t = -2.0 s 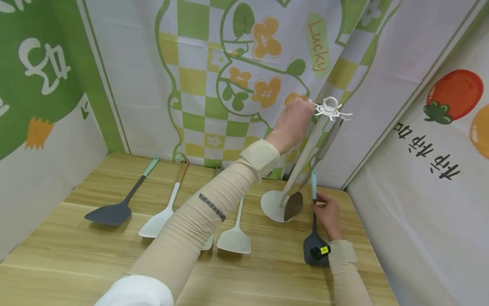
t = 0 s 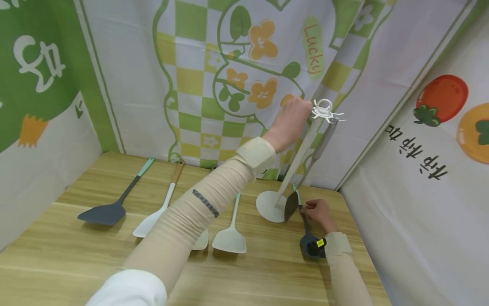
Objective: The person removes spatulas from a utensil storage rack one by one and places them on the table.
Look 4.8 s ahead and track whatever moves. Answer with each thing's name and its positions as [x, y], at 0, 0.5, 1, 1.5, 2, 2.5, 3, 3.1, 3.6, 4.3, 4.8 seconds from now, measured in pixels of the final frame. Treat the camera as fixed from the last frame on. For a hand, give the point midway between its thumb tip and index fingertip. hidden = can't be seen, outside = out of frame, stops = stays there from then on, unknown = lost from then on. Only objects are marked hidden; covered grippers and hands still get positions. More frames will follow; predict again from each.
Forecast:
stainless steel spatula: [309, 170] [309, 170] [309, 170] [308, 169] [308, 168] [308, 167] [305, 167] [305, 167] [317, 168] [320, 169] [326, 169]
right hand: [296, 205] [308, 179] [309, 159] [304, 158] [306, 156] [305, 154] [304, 151] [305, 150] [313, 150] [317, 153] [324, 153]

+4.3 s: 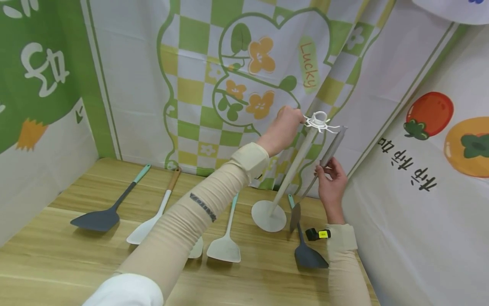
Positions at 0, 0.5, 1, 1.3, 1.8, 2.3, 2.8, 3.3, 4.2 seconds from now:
stainless steel spatula: [316, 178] [322, 178] [329, 178] [334, 180] [338, 183] [344, 189] [350, 197] [353, 201] [354, 212]
right hand: [312, 162] [319, 162] [327, 160] [331, 161] [336, 163] [340, 169] [344, 175] [349, 178] [347, 185]

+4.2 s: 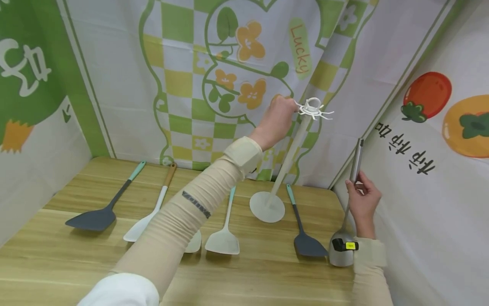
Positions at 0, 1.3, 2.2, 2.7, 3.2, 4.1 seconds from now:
stainless steel spatula: [351, 201] [342, 214] [334, 218] [334, 219] [332, 222] [329, 225]
right hand: [344, 174] [332, 183] [321, 188] [321, 191] [316, 197] [316, 204]

